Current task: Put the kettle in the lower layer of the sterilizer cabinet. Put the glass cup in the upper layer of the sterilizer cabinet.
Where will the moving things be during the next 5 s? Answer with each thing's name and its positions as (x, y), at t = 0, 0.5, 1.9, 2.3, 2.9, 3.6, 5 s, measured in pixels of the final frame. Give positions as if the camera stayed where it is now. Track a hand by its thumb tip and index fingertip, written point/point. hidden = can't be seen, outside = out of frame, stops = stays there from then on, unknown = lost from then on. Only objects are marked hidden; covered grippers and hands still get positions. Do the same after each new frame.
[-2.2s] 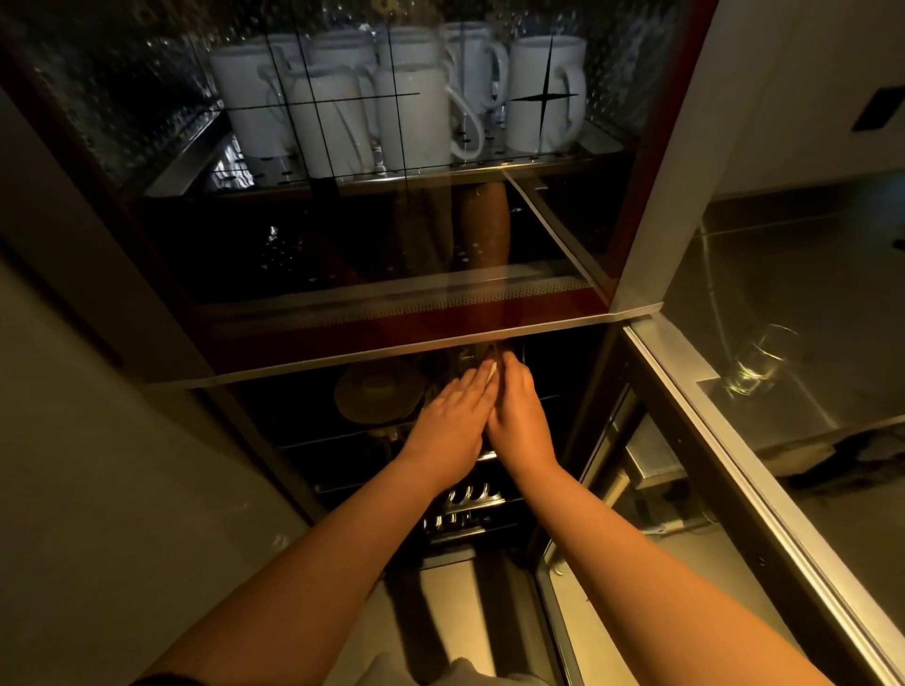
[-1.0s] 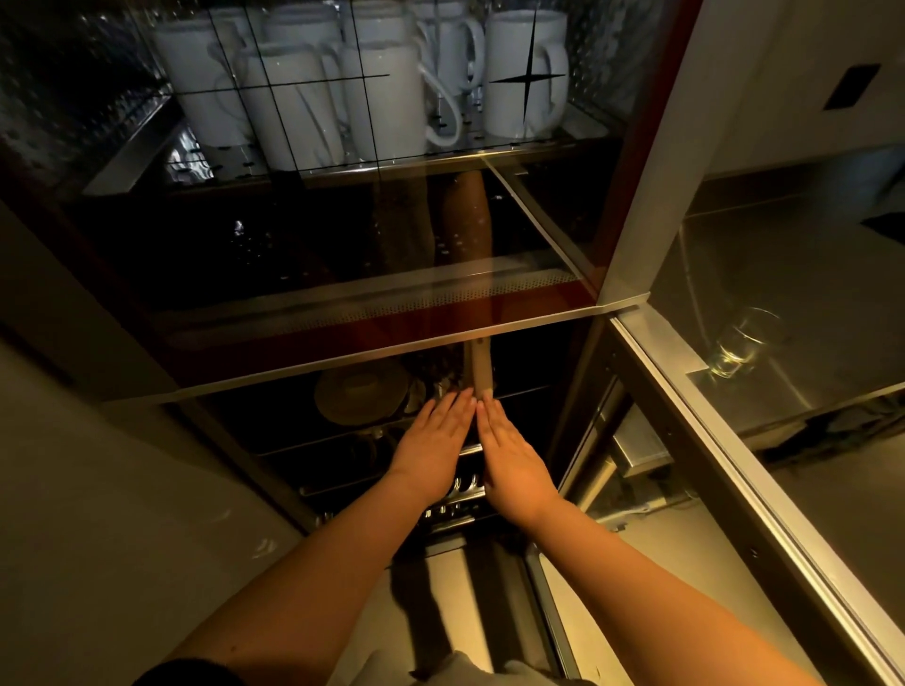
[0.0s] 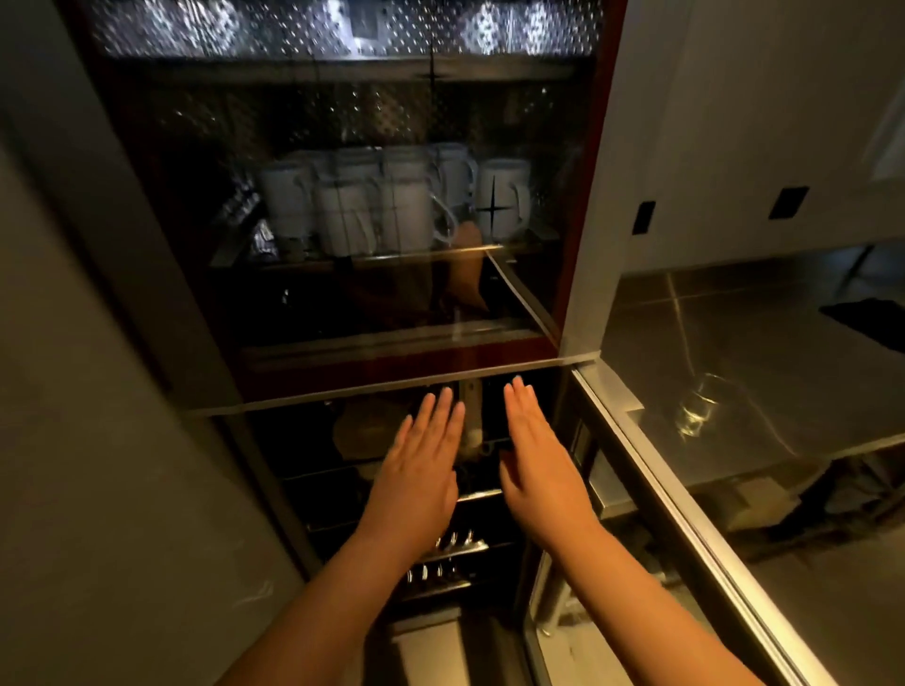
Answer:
clear glass tumbler: hidden hidden (618, 423) (618, 423) (632, 421) (643, 421) (725, 377)
left hand: (455, 460)/(450, 396) (595, 426)/(610, 353) (632, 425)/(625, 397) (619, 425)/(623, 401) (631, 424)/(644, 405) (628, 417)/(658, 408) (718, 394)/(738, 349)
right hand: (500, 453)/(509, 381) (636, 411)/(655, 339) (691, 395)/(715, 365) (688, 394)/(711, 367) (690, 401)/(709, 375) (684, 397)/(708, 372) (696, 408)/(745, 362)

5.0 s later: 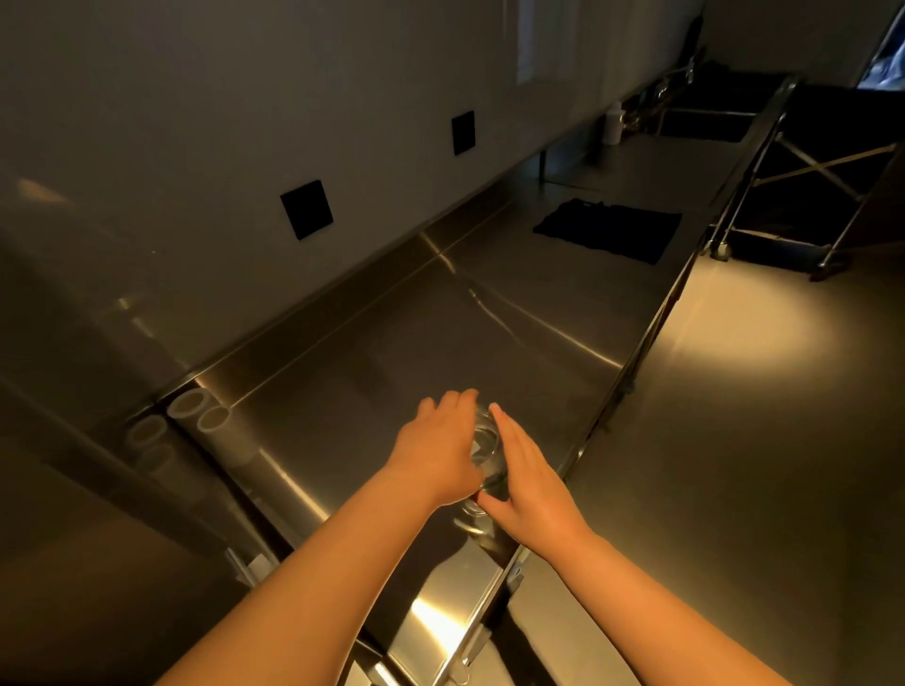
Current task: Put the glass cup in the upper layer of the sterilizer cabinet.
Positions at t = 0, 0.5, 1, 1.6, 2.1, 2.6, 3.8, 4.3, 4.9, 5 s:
left hand: (482, 462)/(478, 382) (487, 458)/(482, 387) (478, 494)/(437, 390) (482, 495)/(447, 423) (494, 506)/(469, 446) (484, 493)/(448, 452) (503, 477)/(440, 454) (462, 491)/(402, 469) (479, 473)/(417, 436) (484, 471)/(420, 432)
right hand: (467, 489)/(492, 405) (469, 482)/(483, 410) (471, 481)/(489, 411) (459, 476)/(474, 410) (461, 477)/(478, 415) (458, 479)/(481, 407) (466, 479)/(485, 408) (451, 486)/(503, 419) stops

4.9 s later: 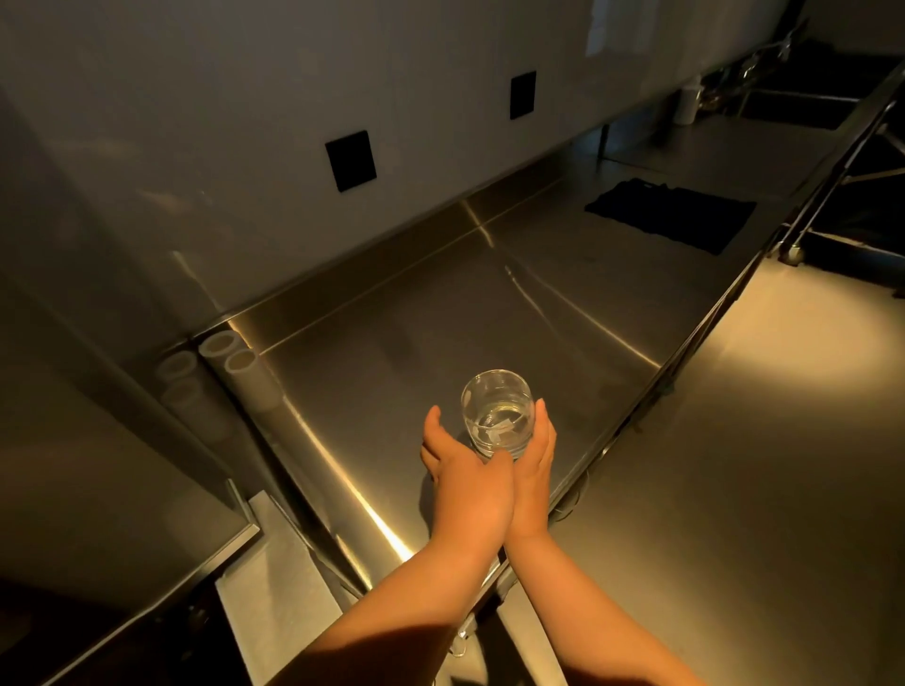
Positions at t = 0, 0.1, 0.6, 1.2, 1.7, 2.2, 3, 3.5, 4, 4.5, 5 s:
clear glass tumbler: (501, 440) (503, 440) (561, 495) hidden hidden hidden hidden hidden hidden hidden hidden
clear glass tumbler: (498, 409) (499, 408) (550, 414) hidden hidden hidden hidden hidden hidden hidden hidden
left hand: (498, 444)/(436, 397) (504, 442)/(440, 394) (584, 527)/(463, 361) unknown
right hand: (472, 448)/(533, 400) (476, 447)/(537, 395) (490, 484)/(639, 371) unknown

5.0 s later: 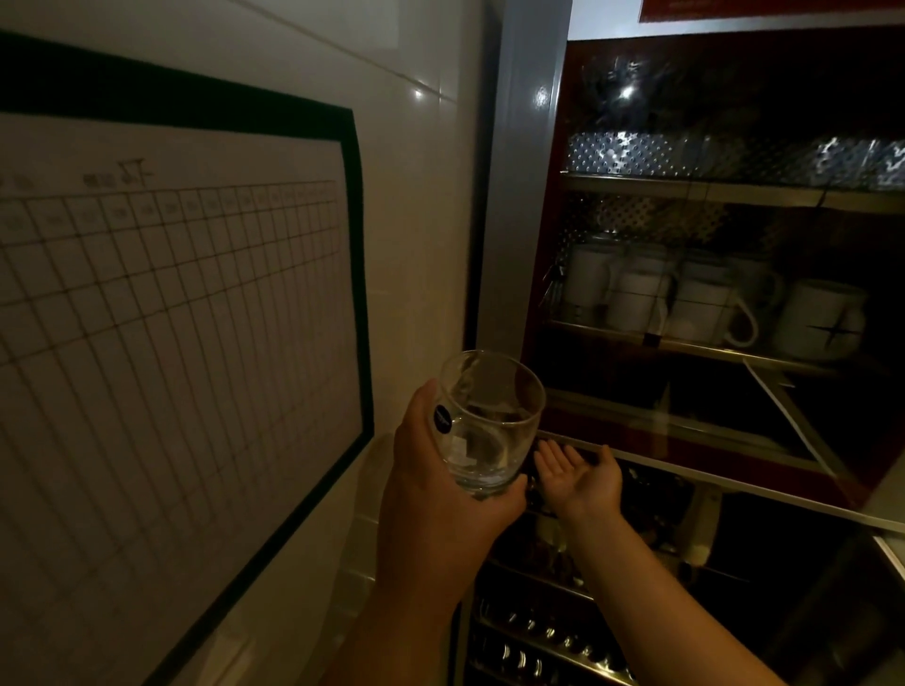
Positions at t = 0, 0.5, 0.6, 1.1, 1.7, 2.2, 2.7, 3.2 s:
clear glass tumbler: (482, 472) (478, 469) (477, 472) (471, 469) (461, 489) (435, 515) (423, 530) (430, 545)
clear glass tumbler: (488, 417) (484, 414) (483, 415) (475, 412) (462, 428) (436, 445) (426, 457) (434, 470)
red-trimmed glass sterilizer door with control panel: (707, 255) (707, 255) (707, 255) (702, 256) (719, 250) (724, 263) (715, 264) (714, 272)
left hand: (536, 491)/(442, 381) (529, 482)/(439, 377) (527, 483)/(438, 379) (523, 480)/(434, 381) (522, 501)/(423, 394) (518, 526)/(401, 406) (504, 533)/(382, 430) (504, 547)/(397, 439)
right hand: (592, 440)/(559, 447) (581, 446)/(558, 452) (579, 451)/(559, 454) (583, 458)/(564, 456) (573, 485)/(563, 479) (503, 483)/(501, 488) (519, 494)/(520, 478) (524, 494)/(532, 476)

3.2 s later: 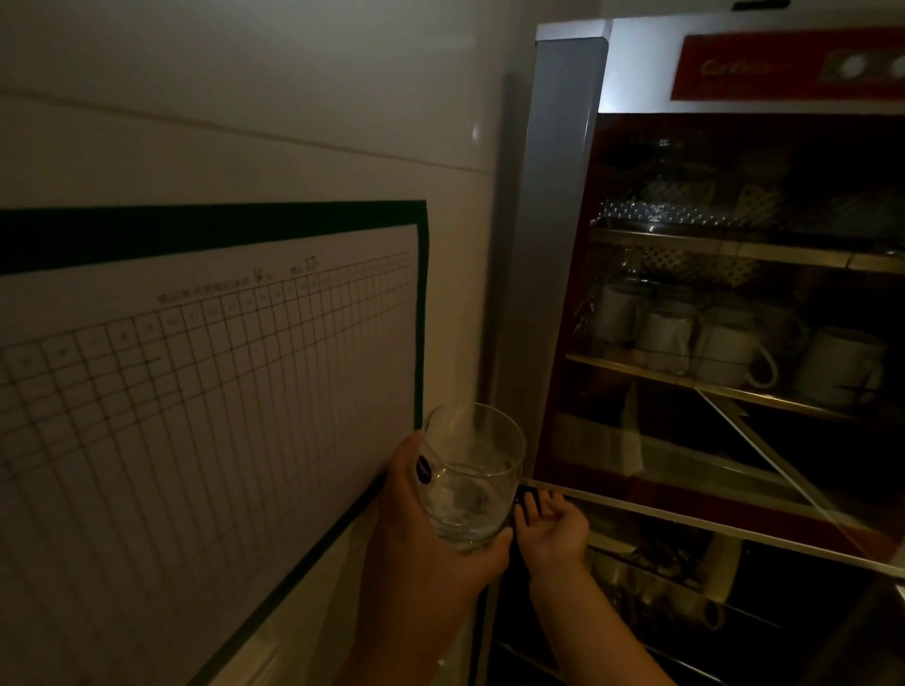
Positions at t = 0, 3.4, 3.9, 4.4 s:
red-trimmed glass sterilizer door with control panel: (728, 318) hidden hidden outside

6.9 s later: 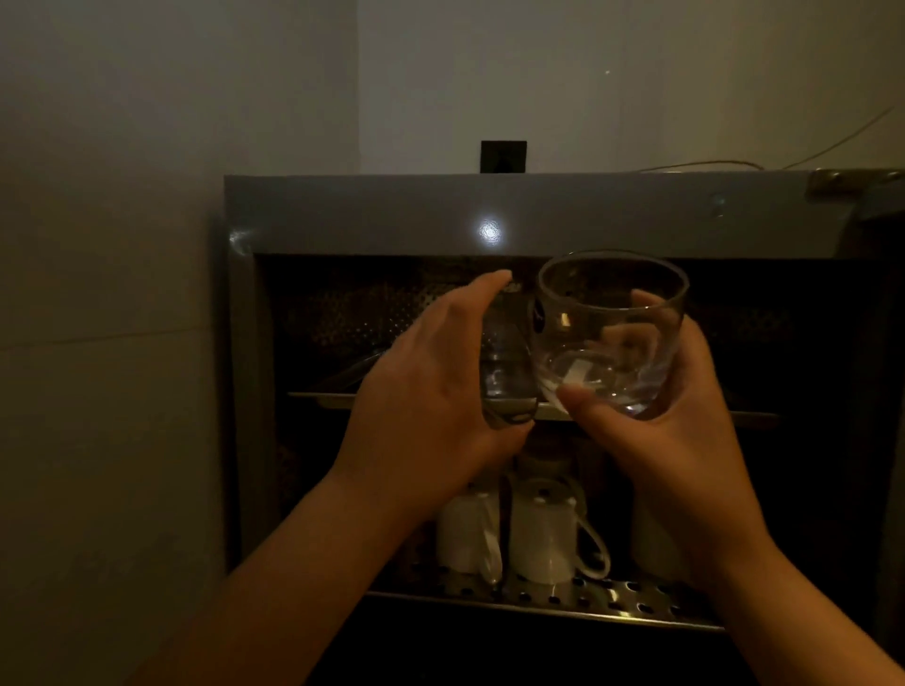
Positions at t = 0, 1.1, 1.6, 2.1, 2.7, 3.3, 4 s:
clear glass tumbler: (498, 354) (493, 357) (487, 357) (469, 367) stops
clear glass tumbler: (605, 334) (615, 353) (598, 357) (628, 351) (598, 348) (602, 341) (620, 354)
left hand: (547, 421)/(504, 267) (518, 407)/(505, 305) (513, 402)/(500, 301) (505, 423)/(516, 316) stops
right hand: (565, 401)/(630, 288) (584, 406)/(650, 313) (570, 405)/(626, 318) (585, 398)/(615, 289) (570, 387)/(599, 311) (576, 374)/(602, 331) (596, 356)/(616, 341)

